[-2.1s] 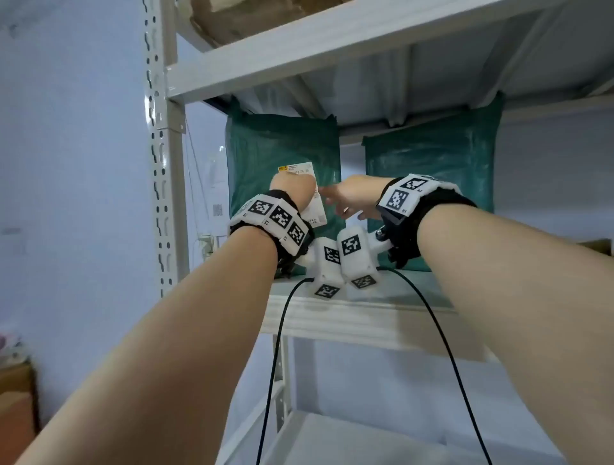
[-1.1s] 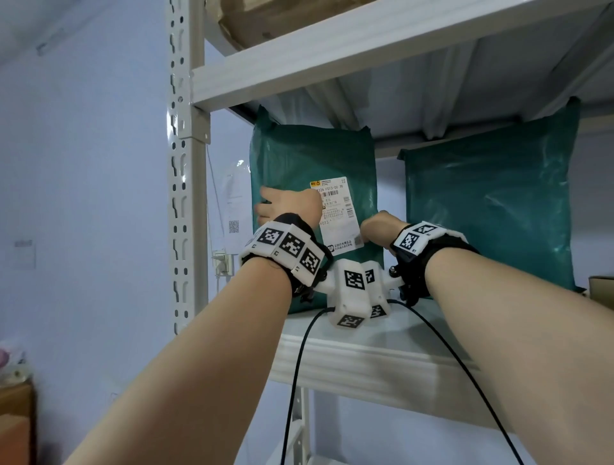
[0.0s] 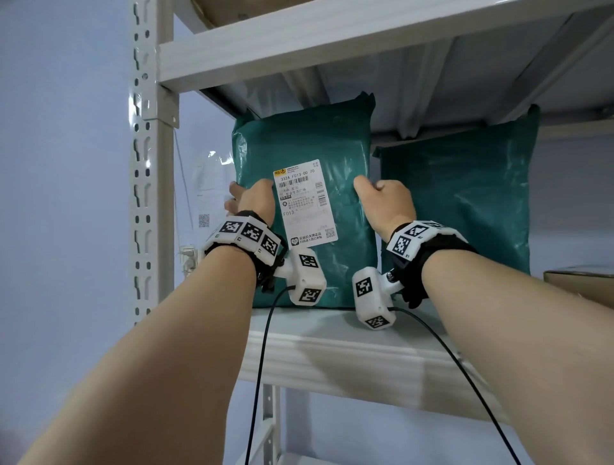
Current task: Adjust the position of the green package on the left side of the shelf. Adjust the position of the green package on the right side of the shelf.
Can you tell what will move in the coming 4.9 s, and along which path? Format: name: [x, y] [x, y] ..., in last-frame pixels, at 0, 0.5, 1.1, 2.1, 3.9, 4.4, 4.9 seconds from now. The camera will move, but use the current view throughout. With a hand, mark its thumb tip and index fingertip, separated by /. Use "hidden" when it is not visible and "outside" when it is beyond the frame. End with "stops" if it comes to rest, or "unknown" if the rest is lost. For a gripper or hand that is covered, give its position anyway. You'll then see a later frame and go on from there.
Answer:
left hand: [270, 183]/[241, 186] [260, 182]/[230, 185] [262, 185]/[236, 188] [453, 161]/[455, 163] unknown
right hand: [359, 182]/[378, 204] [360, 179]/[379, 203] [356, 175]/[375, 194] [472, 182]/[479, 194] [509, 214]/[518, 210] [489, 199]/[504, 210] [511, 185]/[506, 202]

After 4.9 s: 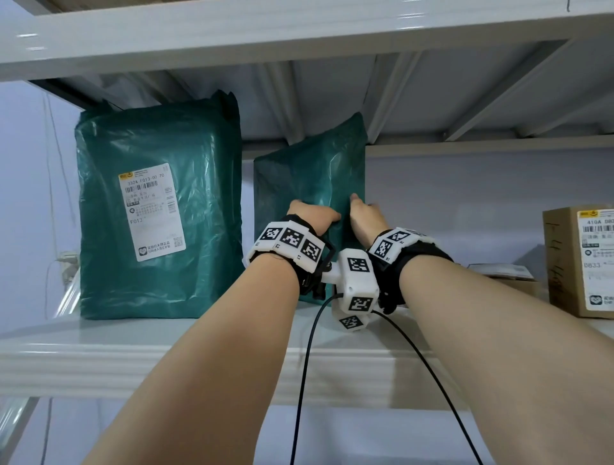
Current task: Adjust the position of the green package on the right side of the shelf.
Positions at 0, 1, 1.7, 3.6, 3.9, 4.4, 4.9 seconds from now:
smaller green plastic package: [311, 199] [318, 201] [321, 203] [319, 215] stops
left hand: [339, 213]/[305, 209] [311, 193]/[295, 209] [352, 189]/[281, 184] [278, 202]/[259, 196] [274, 205]/[251, 197] [267, 205]/[238, 195] [285, 187]/[261, 149]
right hand: [351, 194]/[357, 208] [358, 183]/[349, 214] [353, 195]/[347, 215] [406, 210]/[400, 205] [401, 197]/[384, 214] [394, 193]/[381, 217] [397, 199]/[387, 211]

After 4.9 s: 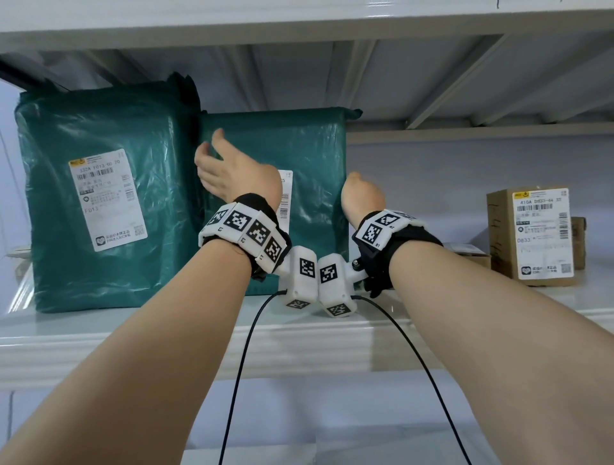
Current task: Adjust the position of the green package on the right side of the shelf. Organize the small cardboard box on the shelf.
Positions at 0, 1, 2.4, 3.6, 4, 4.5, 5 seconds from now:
small labeled cardboard box: hidden hidden [434, 236] [440, 236] [440, 237] [447, 226] [447, 226]
left hand: [247, 173]/[222, 134] [401, 221]/[387, 226] [381, 213]/[368, 213] [380, 188]/[370, 197] [374, 181]/[384, 177] [434, 160]/[459, 152] [474, 191]/[488, 196]
right hand: [357, 184]/[348, 195] [420, 239]/[419, 241] [409, 219]/[416, 218] [402, 206]/[402, 197] [397, 198]/[400, 193] [431, 189]/[433, 192] [461, 225]/[466, 237]

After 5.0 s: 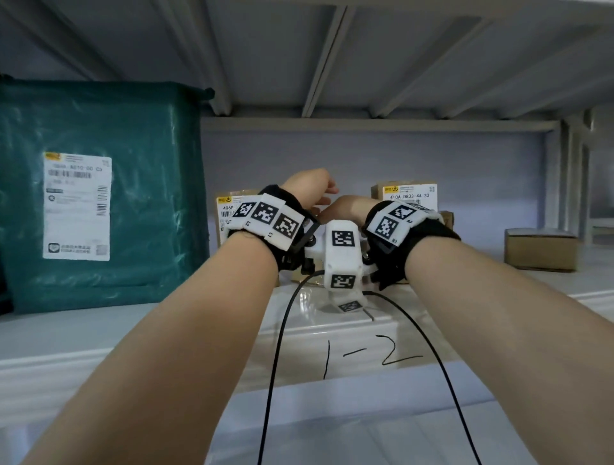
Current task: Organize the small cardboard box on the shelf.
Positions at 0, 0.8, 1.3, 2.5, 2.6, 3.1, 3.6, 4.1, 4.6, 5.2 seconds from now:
small labeled cardboard box: [319, 248] [332, 238] [333, 230] [291, 237] [289, 238] [290, 237] [296, 225] stops
small labeled cardboard box: [407, 197] [407, 197] [407, 197] [407, 197] [407, 197] [407, 197] [407, 197] [407, 197] [452, 220] [423, 229]
left hand: [332, 186]/[342, 191] [324, 210]/[316, 221] [315, 197]/[313, 207] [265, 189]/[266, 198] [265, 188]/[270, 194] [271, 183]/[276, 182] [323, 168]/[339, 167] [387, 159]/[404, 163] [409, 169]/[408, 186] [395, 177]/[401, 190]
right hand: [324, 222]/[328, 235] [339, 233]/[340, 240] [331, 213]/[334, 208] [287, 224]/[302, 184] [286, 224]/[299, 188] [284, 220]/[310, 178] [313, 189]/[332, 162] [390, 170]/[397, 170] [404, 175]/[424, 187] [382, 196]/[399, 201]

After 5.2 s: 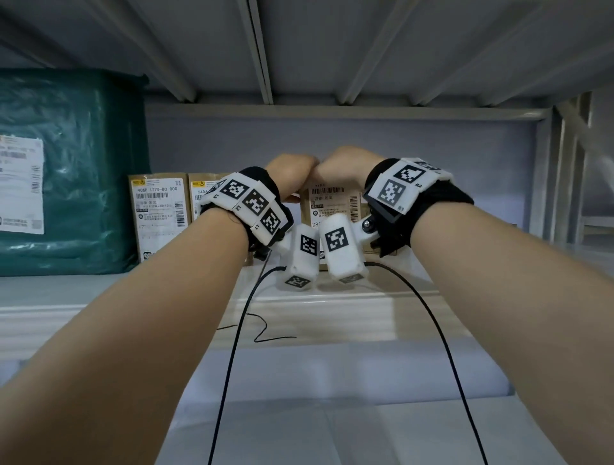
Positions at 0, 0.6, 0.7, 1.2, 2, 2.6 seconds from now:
small labeled cardboard box: [333, 216] [278, 216] [276, 215] [272, 215] [275, 217] [272, 204]
left hand: [315, 163]/[324, 177] [255, 146]/[275, 148] [253, 151]/[269, 159] [247, 163]/[250, 167] [262, 159]/[266, 165] [344, 143]/[359, 143]
right hand: [303, 182]/[321, 187] [270, 206]/[283, 180] [268, 206]/[280, 179] [264, 206]/[273, 180] [265, 196]/[284, 161] [324, 173]/[341, 163]

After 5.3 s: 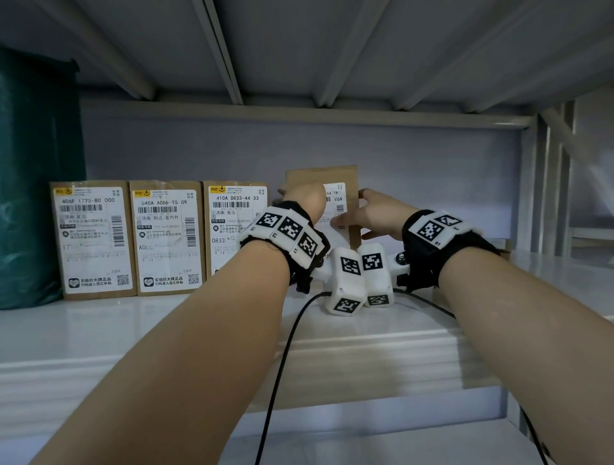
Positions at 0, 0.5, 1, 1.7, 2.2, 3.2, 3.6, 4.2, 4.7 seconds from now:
taller labeled cardboard box: [326, 219] [329, 217] [313, 225] [306, 225] [309, 226] [379, 212] stops
small brown cardboard box: [501, 249] [501, 249] [501, 249] [501, 249] [501, 249] [501, 249] [499, 245] [443, 219] [429, 222]
left hand: [315, 186]/[303, 197] [333, 149]/[349, 149] [289, 158]/[285, 162] [284, 155]/[278, 161] [301, 154]/[301, 164] [466, 202]/[445, 210] [464, 222]/[439, 228] [421, 191]/[407, 204] [398, 173]/[386, 172]
right hand: [331, 222]/[345, 201] [329, 224]/[340, 203] [327, 229]/[332, 202] [325, 229]/[330, 205] [323, 210]/[336, 206] [469, 218]/[484, 217] [460, 241]/[469, 233] [438, 238]/[432, 190] [424, 227]/[427, 184]

